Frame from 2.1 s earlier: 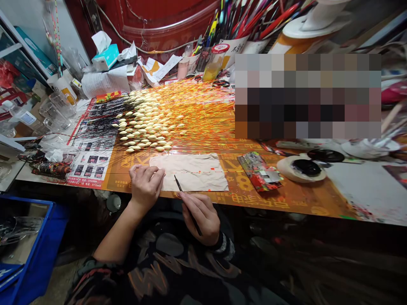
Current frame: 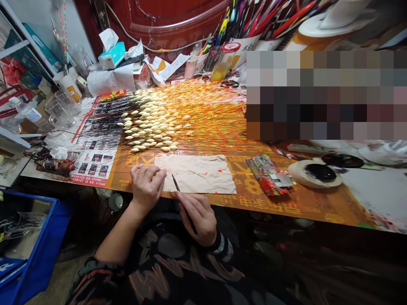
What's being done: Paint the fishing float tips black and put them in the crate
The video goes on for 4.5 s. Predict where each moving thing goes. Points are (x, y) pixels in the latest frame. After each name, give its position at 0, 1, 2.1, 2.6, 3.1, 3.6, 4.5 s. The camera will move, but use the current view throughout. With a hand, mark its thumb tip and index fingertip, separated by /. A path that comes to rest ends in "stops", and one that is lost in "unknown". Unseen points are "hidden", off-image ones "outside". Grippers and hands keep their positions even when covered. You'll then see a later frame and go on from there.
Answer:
thin black paintbrush: (184, 204) (181, 204) (185, 205) (175, 203) (173, 202) (178, 208) (222, 212)
cream-bodied fishing float: (148, 173) (146, 173) (145, 172) (142, 173) (142, 174) (142, 175) outside
left hand: (164, 176)/(166, 171) (163, 176)/(165, 171) (161, 176)/(163, 169) (158, 177)/(159, 169) (158, 177)/(159, 168) (157, 178)/(158, 170) outside
right hand: (182, 205)/(179, 194) (180, 205)/(177, 195) (182, 206)/(179, 196) (174, 204)/(170, 194) (173, 203)/(169, 193) (176, 208)/(171, 199) (205, 204)/(211, 198)

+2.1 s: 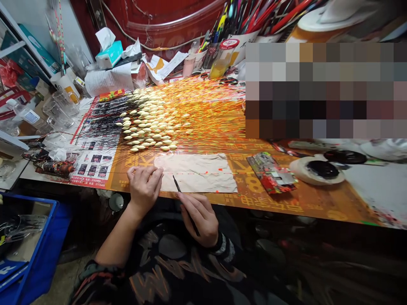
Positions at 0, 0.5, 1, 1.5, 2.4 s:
thin black paintbrush: (186, 205) (176, 204) (174, 202) (179, 208) (223, 213)
cream-bodied fishing float: (145, 173) (142, 174) (142, 174) (142, 175) outside
left hand: (161, 176)/(163, 169) (158, 177)/(159, 169) (158, 177)/(159, 168) (157, 178)/(158, 170) outside
right hand: (183, 206)/(180, 196) (175, 205)/(170, 195) (174, 203)/(169, 193) (177, 208)/(172, 199) (206, 204)/(212, 198)

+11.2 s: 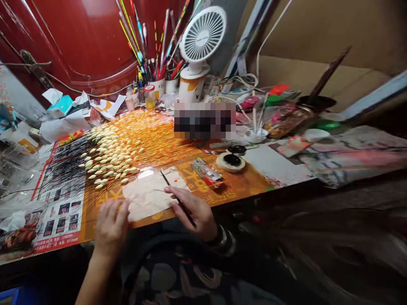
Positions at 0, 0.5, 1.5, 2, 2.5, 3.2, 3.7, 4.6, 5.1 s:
thin black paintbrush: (178, 198) (262, 195) (277, 160) (293, 166) (282, 193) (238, 202) (236, 202) (228, 204) (222, 207)
cream-bodied fishing float: (131, 200) (122, 205) (125, 202) (126, 202) (125, 204) stops
left hand: (125, 213)/(128, 200) (167, 189)/(170, 184) (167, 190)/(171, 182) (167, 190)/(172, 182) (167, 190)/(171, 184) stops
right hand: (174, 203)/(168, 188) (246, 188)/(239, 176) (262, 156)/(252, 156) (274, 160)/(263, 160) (270, 187)/(258, 182) (225, 199)/(229, 189) (225, 198)/(228, 189) (219, 202)/(221, 192) (215, 206)/(216, 196)

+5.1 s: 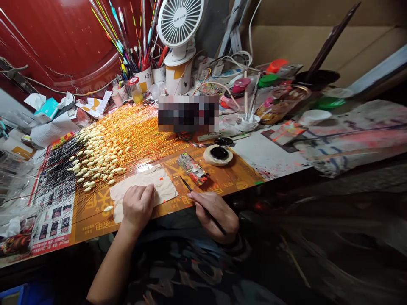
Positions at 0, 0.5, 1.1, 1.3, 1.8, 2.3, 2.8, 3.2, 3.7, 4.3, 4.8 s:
thin black paintbrush: (202, 206) (202, 205) (195, 209) (195, 208) (191, 211) (190, 212) (184, 214) (182, 216) (179, 215) (176, 219) (178, 221)
right hand: (197, 204)/(194, 196) (197, 204)/(193, 196) (191, 207)/(187, 198) (190, 207)/(186, 198) (186, 210)/(182, 202) (186, 211)/(182, 203) (180, 212)/(175, 204) (179, 216)/(174, 207) (178, 215)/(171, 206) (174, 218)/(168, 209) (175, 220)/(168, 212)

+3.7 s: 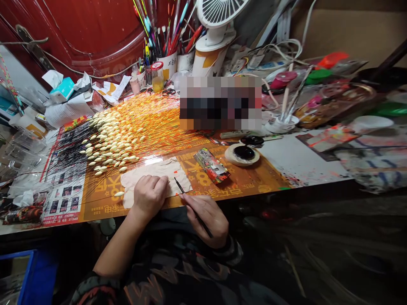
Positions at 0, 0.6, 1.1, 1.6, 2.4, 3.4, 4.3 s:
thin black paintbrush: (193, 208) (188, 210) (190, 213) (184, 212) (183, 214) (175, 215) (170, 217)
cream-bodied fishing float: (119, 194) (119, 195) (119, 194) (126, 186) (126, 186) (126, 187) (120, 189)
left hand: (167, 183)/(167, 179) (166, 183)/(166, 180) (165, 183)/(165, 180) (149, 189)/(151, 183) (149, 188)/(151, 184) (150, 188)/(151, 184) (143, 191)/(145, 186)
right hand: (189, 207)/(186, 197) (185, 210)/(182, 199) (186, 212)/(182, 203) (181, 213)/(177, 204) (180, 214)/(175, 205) (173, 215)/(166, 207) (169, 217)/(162, 209)

